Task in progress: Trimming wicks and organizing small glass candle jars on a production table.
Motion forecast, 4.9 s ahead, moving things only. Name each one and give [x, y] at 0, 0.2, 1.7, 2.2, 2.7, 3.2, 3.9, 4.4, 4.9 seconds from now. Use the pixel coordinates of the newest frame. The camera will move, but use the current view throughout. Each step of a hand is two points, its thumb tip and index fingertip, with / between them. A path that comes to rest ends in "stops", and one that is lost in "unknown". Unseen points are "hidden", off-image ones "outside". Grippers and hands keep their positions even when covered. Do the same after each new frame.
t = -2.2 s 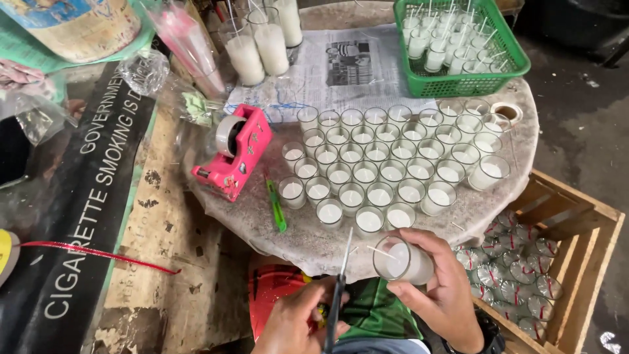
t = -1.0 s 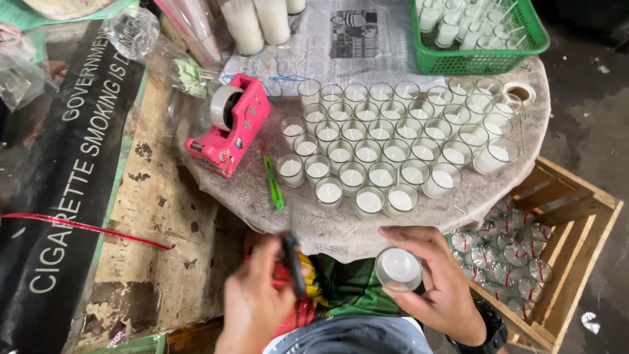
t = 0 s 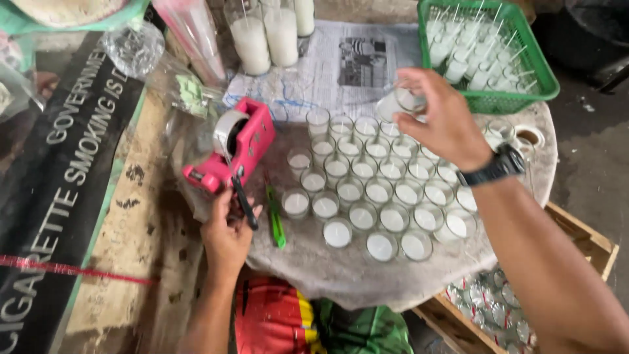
black-handled scissors: [241, 195] [225, 185] [227, 210] [241, 210] [325, 300] [329, 328] [242, 206] [247, 201] [247, 201]
green utility knife: [275, 216] [275, 216] [275, 216] [275, 216] [275, 216] [275, 216] [275, 216] [270, 205] [187, 305]
small glass candle jar: [401, 104] [382, 93] [393, 112] stops
small glass candle jar: hidden hidden [503, 25] [393, 149] [388, 263] [372, 305] [394, 296] [401, 297] [398, 318]
left hand: [256, 211]/[233, 191] [250, 206]/[227, 188] [250, 227]/[234, 216] [263, 230]/[246, 207] [316, 325]/[315, 276] [319, 344]/[321, 307] [241, 223]/[230, 216] [285, 240]/[266, 232] [164, 308]/[162, 304]
right hand: [397, 117]/[401, 73] [380, 104]/[378, 73] [520, 21]/[523, 22] [381, 143]/[376, 109] [365, 297]/[384, 209] [344, 335]/[373, 246] [429, 323]/[378, 260] [410, 314]/[384, 284] [414, 345]/[379, 289]

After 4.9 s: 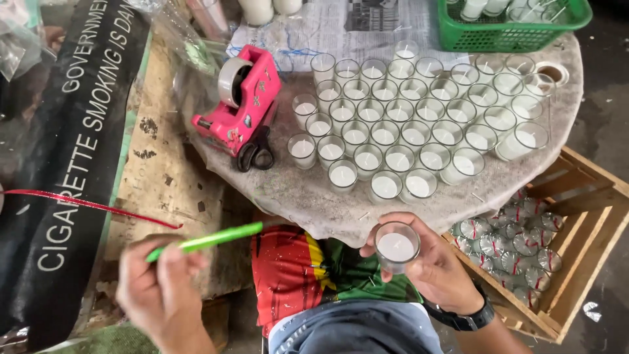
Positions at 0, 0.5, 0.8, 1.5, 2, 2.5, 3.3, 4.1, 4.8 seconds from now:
green utility knife: [206, 241] [281, 297] [329, 333] [356, 338] [366, 345] [377, 341] [357, 330] [348, 337] outside
small glass candle jar: [397, 246] [383, 274] [380, 292] [402, 290] [403, 291] [411, 294] [433, 300] [426, 301] [409, 308]
left hand: [184, 238]/[182, 235] [236, 295]/[244, 291] [334, 350]/[326, 317] outside/[327, 349] outside outside/[372, 352] [356, 353]/[355, 335] [349, 352]/[351, 338] outside/[344, 344]
right hand: [410, 265]/[380, 224] [406, 287]/[367, 253] [399, 309]/[365, 264] [419, 320]/[392, 266] [422, 318]/[391, 266] [426, 325]/[403, 269] [442, 340]/[416, 277] [434, 340]/[407, 277] [425, 345]/[393, 286]

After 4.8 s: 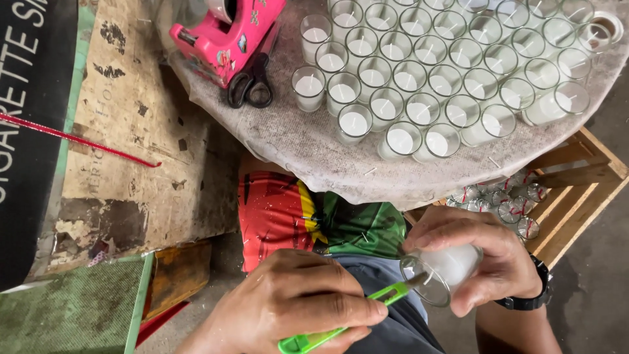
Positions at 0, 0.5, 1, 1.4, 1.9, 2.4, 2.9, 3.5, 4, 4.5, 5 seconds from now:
green utility knife: [349, 317] [350, 316] [351, 317] [357, 317] [365, 313] [355, 312] [352, 310] [364, 316] [358, 311] [383, 280] [388, 279]
small glass candle jar: [440, 271] [440, 268] [435, 273] [438, 274] [439, 272] [443, 271] [438, 270] [438, 270] [439, 267] [434, 248] [429, 252]
left hand: [373, 324]/[378, 310] [370, 315]/[375, 312] [367, 318]/[374, 317] [375, 326]/[379, 316] [376, 323]/[378, 310] [378, 327]/[381, 311] [367, 314]/[372, 307] [373, 324]/[376, 312] [375, 322]/[379, 307] [381, 303]/[385, 296] [378, 303]/[390, 296]
right hand: [455, 311]/[422, 246] [463, 304]/[421, 245] [456, 306]/[410, 253] [462, 305]/[416, 253] [464, 304]/[415, 250] [468, 303]/[418, 250] [464, 304]/[415, 249] [465, 301]/[415, 246] [463, 299]/[415, 243] [420, 284]/[432, 217] [412, 286]/[434, 222]

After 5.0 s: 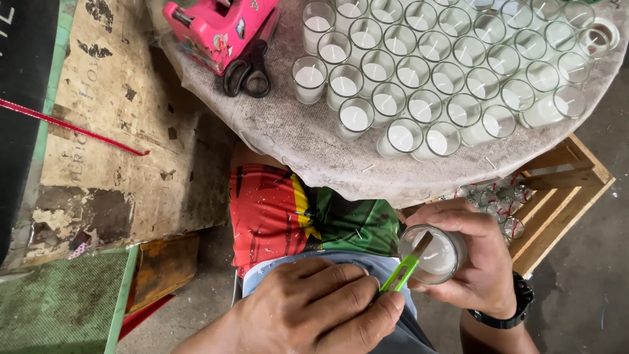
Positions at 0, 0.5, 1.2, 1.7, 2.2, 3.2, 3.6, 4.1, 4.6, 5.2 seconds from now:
green utility knife: [395, 280] [382, 287] [336, 290] [339, 308] [331, 314] [308, 348] [285, 349] [336, 347] [321, 324] [270, 305]
small glass candle jar: [432, 253] [431, 253] [425, 249] [435, 254] [428, 263] [441, 271] [441, 273] [448, 271] [443, 268] [455, 223]
left hand: [385, 305]/[398, 298] [388, 305]/[392, 289] [354, 300]/[364, 278] [355, 326]/[364, 304] [357, 320]/[361, 308] outside/[327, 348] outside/[323, 350] outside/[336, 334] outside/[339, 334] [243, 343]/[258, 311]
right hand: [414, 286]/[439, 222] [408, 283]/[435, 222] [432, 282]/[412, 215] [449, 283]/[430, 226] [419, 308]/[425, 234] [454, 327]/[425, 248] [456, 326]/[423, 252] [468, 311]/[432, 241] [462, 307]/[427, 239] [496, 217]/[433, 205]

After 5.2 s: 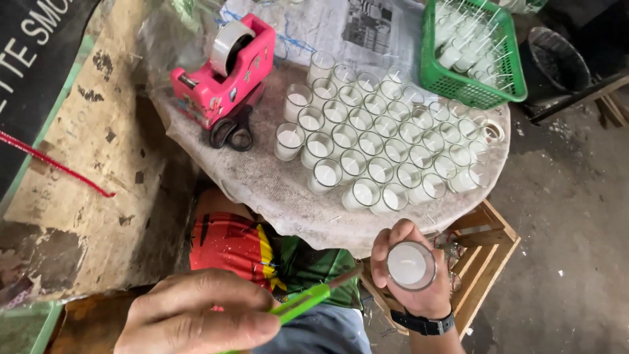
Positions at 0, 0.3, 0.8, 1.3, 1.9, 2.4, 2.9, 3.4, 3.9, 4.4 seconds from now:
black-handled scissors: [236, 128] [236, 128] [236, 128] [236, 128] [236, 128] [237, 114] [216, 193] [251, 230] [332, 267] [324, 258]
green utility knife: [290, 310] [212, 269] [228, 210] [234, 188] [265, 149] stops
small glass candle jar: [410, 265] [391, 302] [408, 50] [397, 74] [393, 78] stops
small glass candle jar: hidden hidden hidden hidden [491, 63] [476, 94] [451, 144] [405, 237] [383, 257] [382, 247]
left hand: [257, 353]/[270, 324] [229, 284]/[246, 251] unknown
right hand: [441, 253]/[395, 245] [419, 295]/[385, 262] [414, 40]/[426, 36] [381, 68]/[386, 67] [484, 57]/[493, 55] unknown

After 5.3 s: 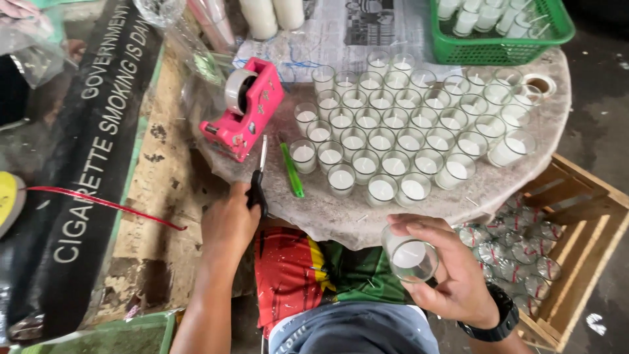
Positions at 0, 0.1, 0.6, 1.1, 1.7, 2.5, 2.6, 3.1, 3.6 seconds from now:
black-handled scissors: [258, 183] [257, 175] [253, 170] stops
green utility knife: [292, 169] [292, 169] [289, 170] [266, 200] [264, 208] [357, 279] [359, 279] [349, 284] [375, 351]
small glass candle jar: [409, 253] [408, 251] [406, 250] [402, 258] [391, 264] [391, 322] [393, 323] [394, 312] [413, 278]
left hand: [257, 207]/[249, 188] [252, 196]/[244, 184] [299, 185]/[276, 193] [255, 221]/[248, 219] [256, 211]/[256, 203] [355, 321]/[364, 310] [356, 317]/[362, 309] [346, 310]/[352, 304] [352, 348]/[349, 352]
right hand: [407, 277]/[411, 229] [406, 274]/[408, 229] [404, 275]/[407, 225] [401, 277]/[401, 233] [390, 284]/[388, 236] [407, 349]/[369, 276] [406, 351]/[371, 279] [396, 340]/[376, 266] [396, 296]/[413, 265]

